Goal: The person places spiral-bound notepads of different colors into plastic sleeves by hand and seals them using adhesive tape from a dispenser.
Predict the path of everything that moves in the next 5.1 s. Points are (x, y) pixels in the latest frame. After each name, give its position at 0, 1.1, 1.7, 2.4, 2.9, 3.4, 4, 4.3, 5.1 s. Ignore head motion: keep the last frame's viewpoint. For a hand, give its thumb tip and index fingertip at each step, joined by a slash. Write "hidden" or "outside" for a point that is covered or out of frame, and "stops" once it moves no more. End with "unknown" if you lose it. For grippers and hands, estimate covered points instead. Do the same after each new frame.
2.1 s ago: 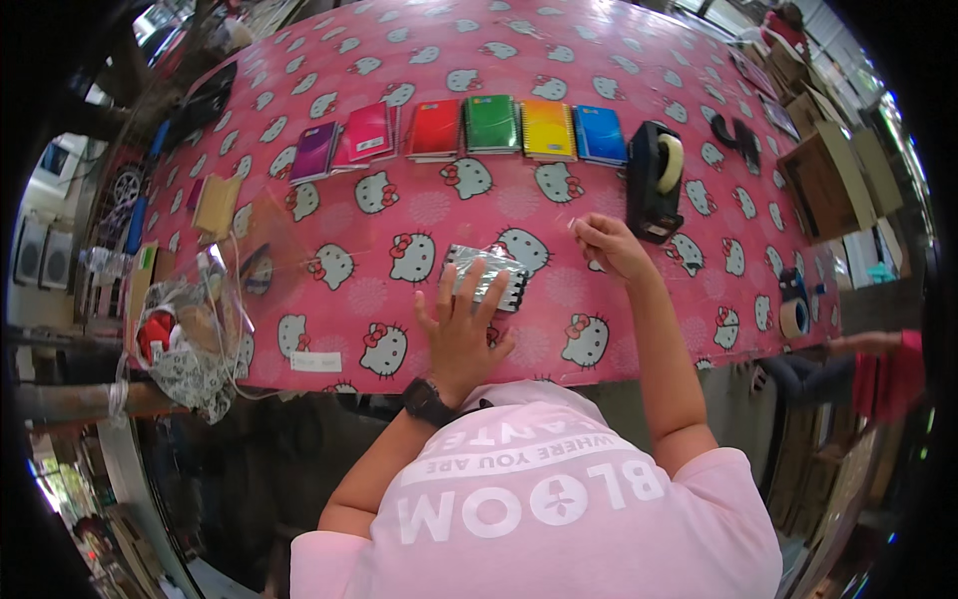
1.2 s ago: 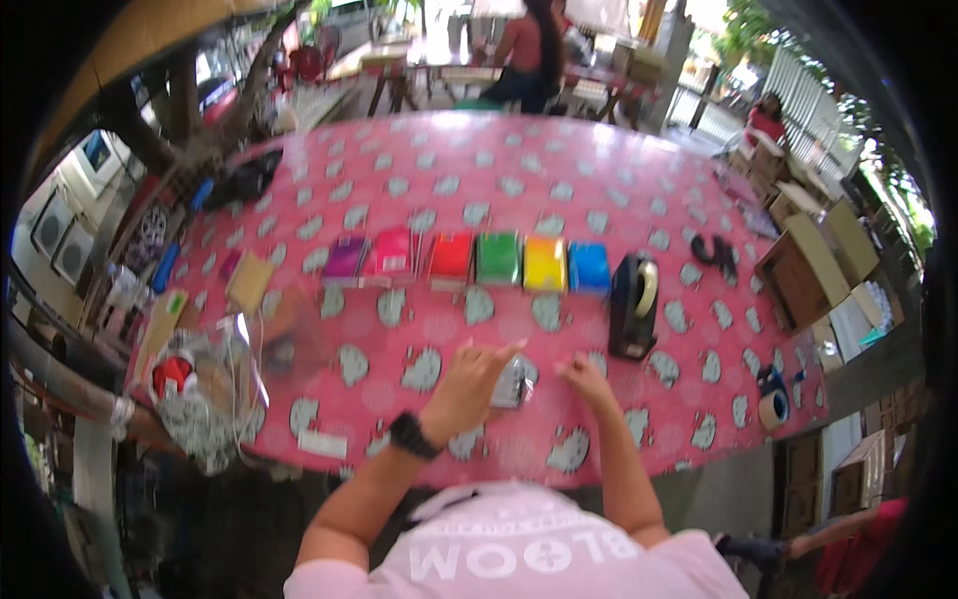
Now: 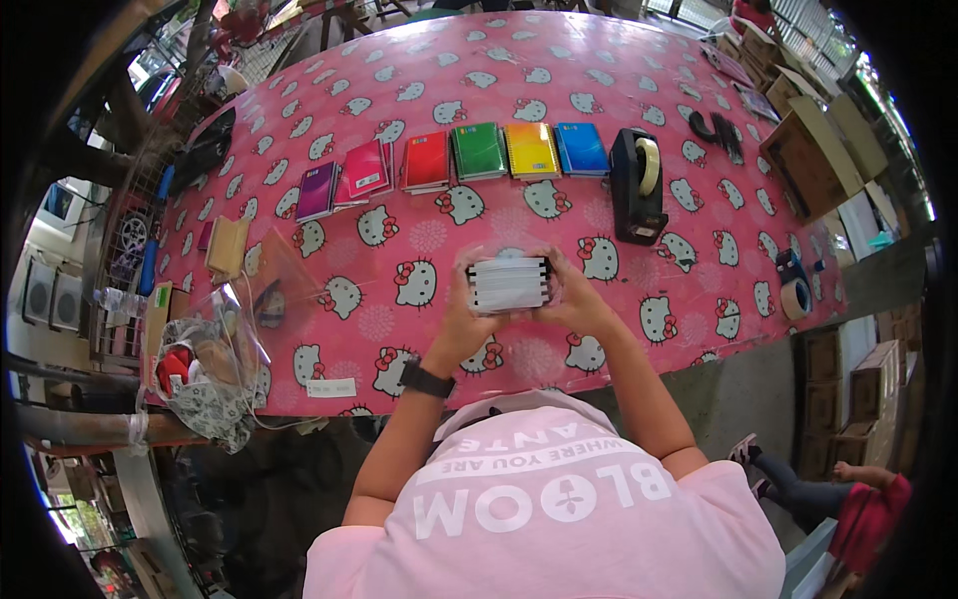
plastic-wrapped bundle of spiral notepads: (509, 283) (487, 290) (493, 289) (490, 286) (488, 286) (494, 283) (489, 289) stops
left hand: (521, 321)/(482, 250) (449, 339)/(463, 293) (459, 337)/(501, 294) (456, 337)/(498, 295) (472, 354)/(507, 300) (481, 332)/(492, 285) (467, 281)/(463, 263) (465, 263)/(459, 235) (475, 281)/(469, 248)
right hand: (528, 316)/(523, 257) (530, 332)/(494, 312) (508, 276)/(489, 256) (651, 223)/(651, 223) (497, 259)/(515, 274) (553, 292)/(556, 269) (487, 238)/(483, 230) (506, 265)/(499, 241) (492, 279)/(489, 263)

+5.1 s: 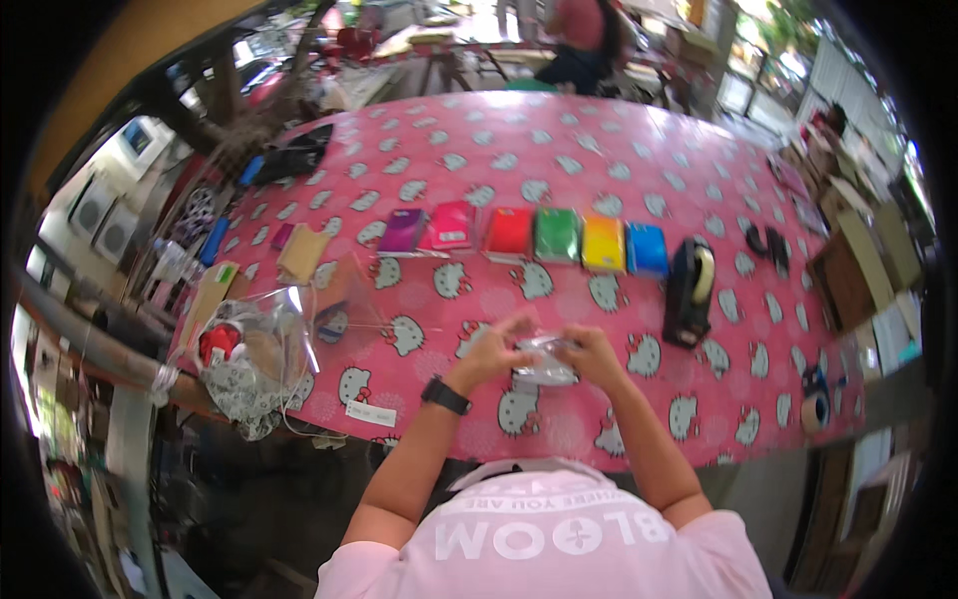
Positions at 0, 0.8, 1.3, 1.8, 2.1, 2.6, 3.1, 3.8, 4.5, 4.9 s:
plastic-wrapped bundle of spiral notepads: (545, 361) (539, 361) (543, 358) (542, 359) (541, 360) (542, 361) (544, 360) (552, 362) (763, 379) (780, 342)
left hand: (537, 351)/(538, 321) (542, 383)/(544, 359) (534, 355)/(524, 329) (543, 394)/(537, 354) (547, 405)/(550, 360) (546, 406)/(551, 360) (550, 411)/(556, 359) (541, 397)/(565, 340) (582, 378)/(576, 341) (439, 390)/(431, 376)
right hand: (551, 353)/(551, 339) (553, 382)/(550, 365) (543, 370)/(555, 341) (543, 343)/(547, 337) (671, 301)/(674, 291) (708, 338)/(703, 343) (545, 345)/(567, 331) (545, 337)/(543, 331) (773, 400)/(771, 394) (698, 286)/(707, 272)

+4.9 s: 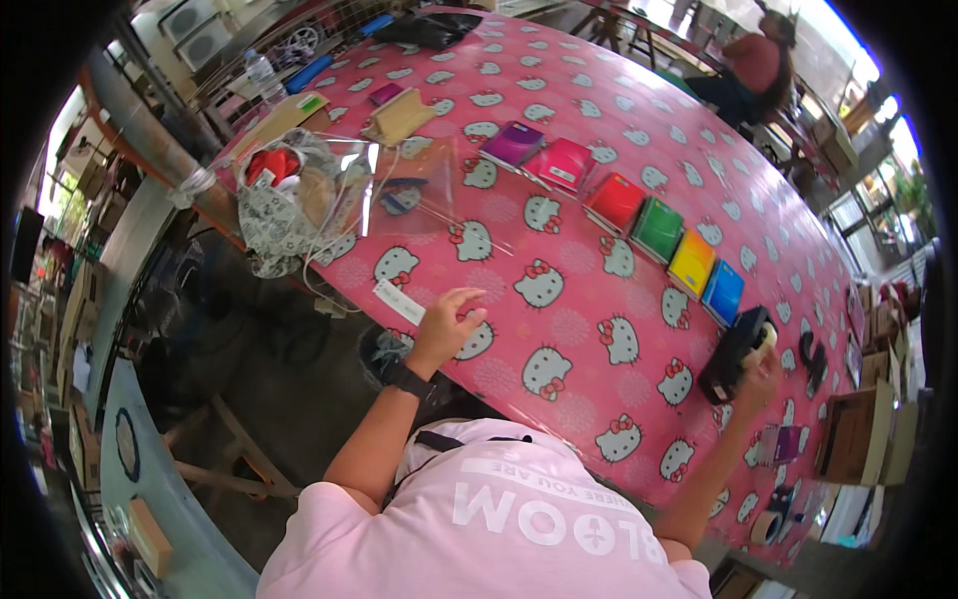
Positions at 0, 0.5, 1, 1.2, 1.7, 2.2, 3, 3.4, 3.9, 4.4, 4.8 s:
clear plastic sheet: (442, 202) (456, 195) (508, 232) (518, 259) (559, 329) (552, 322) (522, 311) (527, 302) (557, 327) stops
purple spiral notepad: (512, 144) (512, 144) (512, 144) (512, 144) (512, 144) (512, 144) (522, 141) (521, 143) (547, 293) (538, 302) (540, 299)
pink spiral notepad: (564, 163) (564, 163) (564, 163) (564, 163) (564, 163) (564, 163) (564, 163) (564, 163) (564, 163) (569, 165) (601, 292)
left hand: (483, 312)/(481, 294) (398, 288)/(399, 278) (481, 249)/(488, 250) (513, 283)/(510, 282) (469, 288)/(466, 301) (496, 295)/(487, 269) (514, 325)/(517, 309) (512, 313)/(511, 294) (542, 307)/(539, 292) (534, 312)/(531, 301) (529, 290)/(527, 296)
right hand: (752, 352)/(764, 345) (510, 233)/(510, 232) (571, 290)/(573, 288) (536, 290)/(549, 285) (645, 348)/(649, 345) (565, 349)/(573, 322) (493, 172)/(489, 156) (510, 136)/(513, 120) (554, 224)/(551, 208) (575, 161)/(574, 151) (603, 248)/(584, 236)

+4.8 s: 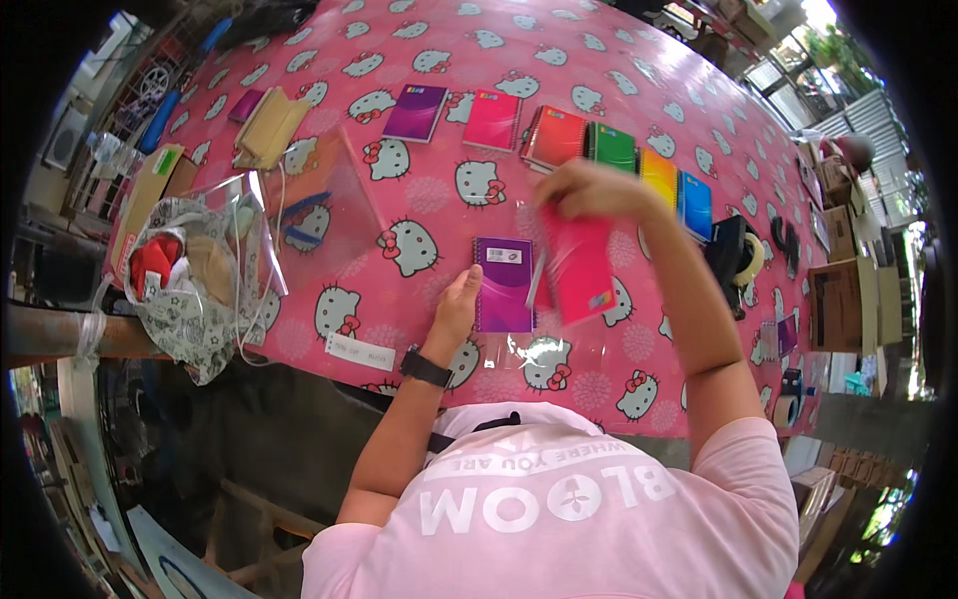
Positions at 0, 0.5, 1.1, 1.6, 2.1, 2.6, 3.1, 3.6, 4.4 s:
purple spiral notepad: (504, 285) (504, 252) (492, 247) (508, 229) (499, 234) (496, 256) (510, 276) (526, 298) hidden
pink spiral notepad: (579, 267) (505, 305) (507, 302) (531, 242) (468, 265) (474, 289) hidden hidden hidden
red spiral notepad: (557, 138) (556, 132) (573, 131) (531, 292) (511, 293) (514, 312) (508, 357) hidden hidden
green spiral notepad: (612, 148) (612, 148) (612, 148) (612, 148) (616, 154) (631, 144) (518, 298) (532, 342) (498, 311)
left hand: (488, 278)/(485, 280) (498, 296)/(486, 276) (496, 283)/(487, 274) (520, 299)/(501, 261) (508, 286)/(502, 272) (508, 305)/(489, 283) (477, 281)/(491, 280) (515, 349)/(501, 286) (494, 290)/(481, 284)
right hand: (563, 212)/(535, 202) (535, 164)/(530, 140) (596, 125)/(586, 108) (545, 275)/(555, 233) (586, 200)/(579, 170) (647, 157)/(658, 144) (551, 309)/(567, 296) (536, 348)/(540, 285) (652, 185)/(671, 187)

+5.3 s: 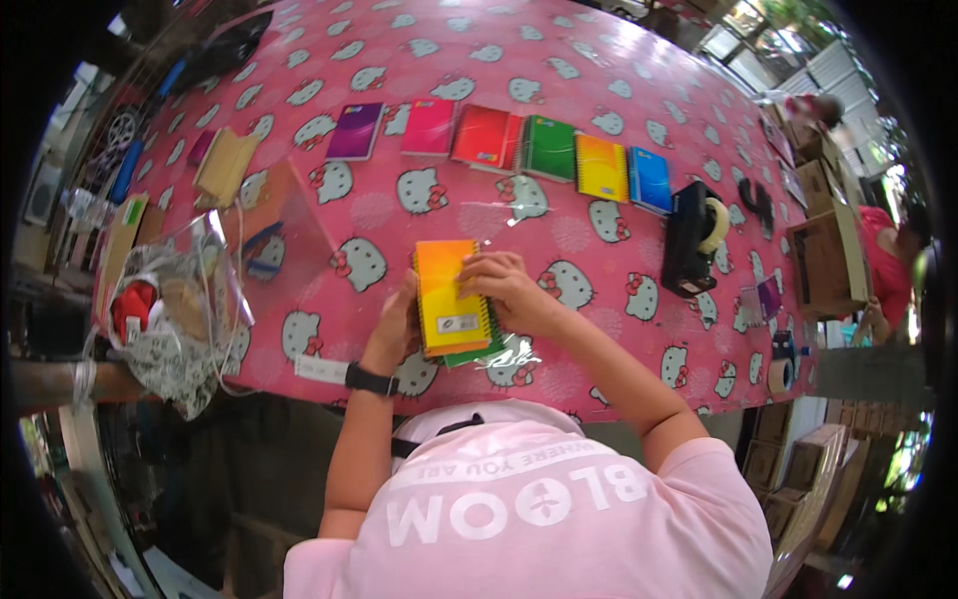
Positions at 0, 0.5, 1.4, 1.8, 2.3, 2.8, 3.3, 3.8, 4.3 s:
yellow spiral notepad: (452, 297) (452, 294) (452, 293) (449, 292) (443, 296) (450, 296) (449, 298) (462, 345) hidden
blue spiral notepad: hidden hidden hidden hidden hidden hidden (631, 170) (419, 275) (476, 330)
blue spiral notepad: (650, 180) (640, 179) (644, 182) (642, 181) (648, 183) (645, 181) (630, 164) (455, 272) hidden
left hand: (411, 277)/(437, 281) (432, 296)/(435, 289) (431, 293)/(436, 289) (432, 296)/(437, 291) (437, 297)/(438, 289) (431, 294)/(436, 290) (429, 291)/(435, 289) (398, 273)/(444, 278) (457, 349)/(426, 269)
right hand: (496, 296)/(471, 291) (634, 171)/(664, 168) (632, 186)/(644, 165) (624, 182)/(654, 159) (629, 185)/(658, 161) (638, 170)/(652, 164) (658, 161)/(646, 147) (495, 285)/(488, 268) (486, 343)/(487, 258)

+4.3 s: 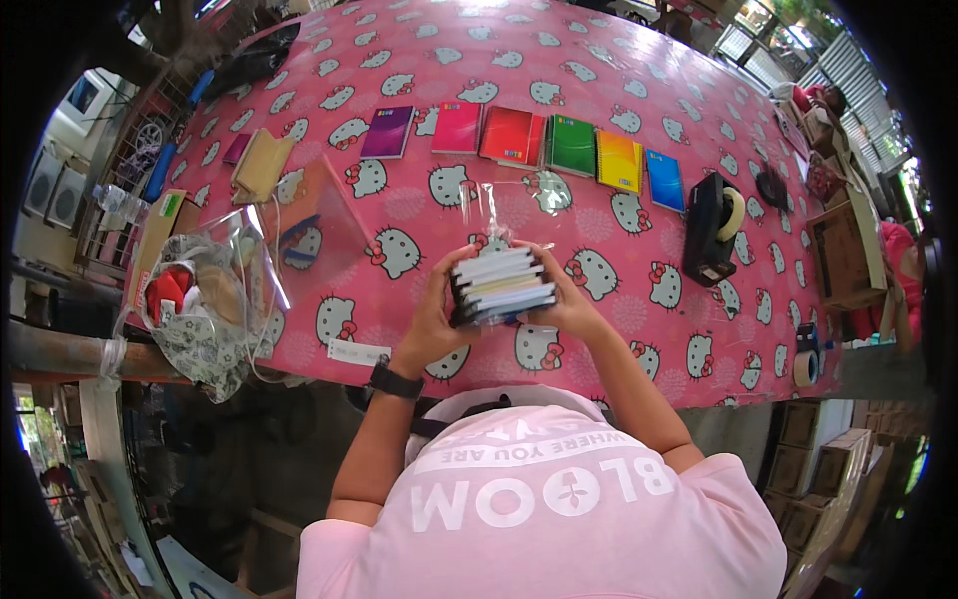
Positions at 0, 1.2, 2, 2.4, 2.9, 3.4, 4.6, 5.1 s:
clear plastic sheet: (512, 270) (512, 270) (512, 270) (512, 270) (512, 270) (517, 267) (489, 239) (512, 263)
blue spiral notepad: (506, 311) (487, 308) (490, 318) (481, 293) (470, 312) (464, 248) (483, 249) (504, 263)
blue spiral notepad: hidden (669, 146) (654, 167) stops
left hand: (487, 331)/(458, 253) (488, 318)/(456, 271) (491, 322)/(458, 268) (485, 303)/(463, 257) (478, 316)/(468, 274) (465, 238)/(461, 236) (500, 272)/(457, 232) (508, 284)/(471, 241)
right hand: (516, 325)/(516, 244) (668, 148)/(679, 138) (495, 321)/(495, 260) (488, 303)/(494, 250) (504, 323)/(499, 267) (570, 261)/(581, 253) (506, 188)/(508, 188) (512, 270)/(519, 235)

